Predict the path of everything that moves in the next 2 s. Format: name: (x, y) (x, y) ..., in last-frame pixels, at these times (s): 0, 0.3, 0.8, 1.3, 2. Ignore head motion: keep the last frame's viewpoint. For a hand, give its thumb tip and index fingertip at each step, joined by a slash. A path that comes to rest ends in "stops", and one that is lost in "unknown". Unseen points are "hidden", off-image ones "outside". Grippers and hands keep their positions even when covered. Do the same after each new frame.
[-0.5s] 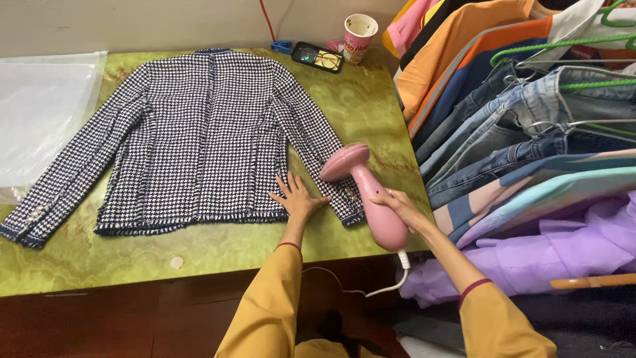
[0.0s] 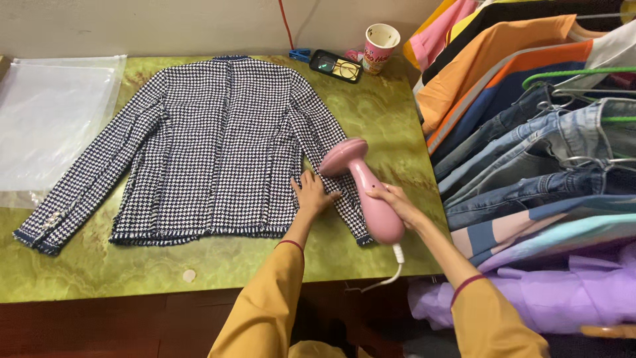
pink handheld garment steamer: (369, 192) (365, 176) (360, 161) (349, 141) (343, 127)
left hand: (343, 195)/(318, 179) (332, 189)/(314, 156) (316, 164)/(304, 137) (307, 148)/(296, 122) (303, 134)/(303, 121)
right hand: (367, 194)/(364, 188) (362, 178)/(360, 175) (357, 162)/(355, 161) (347, 142)/(348, 145) (339, 126)/(342, 128)

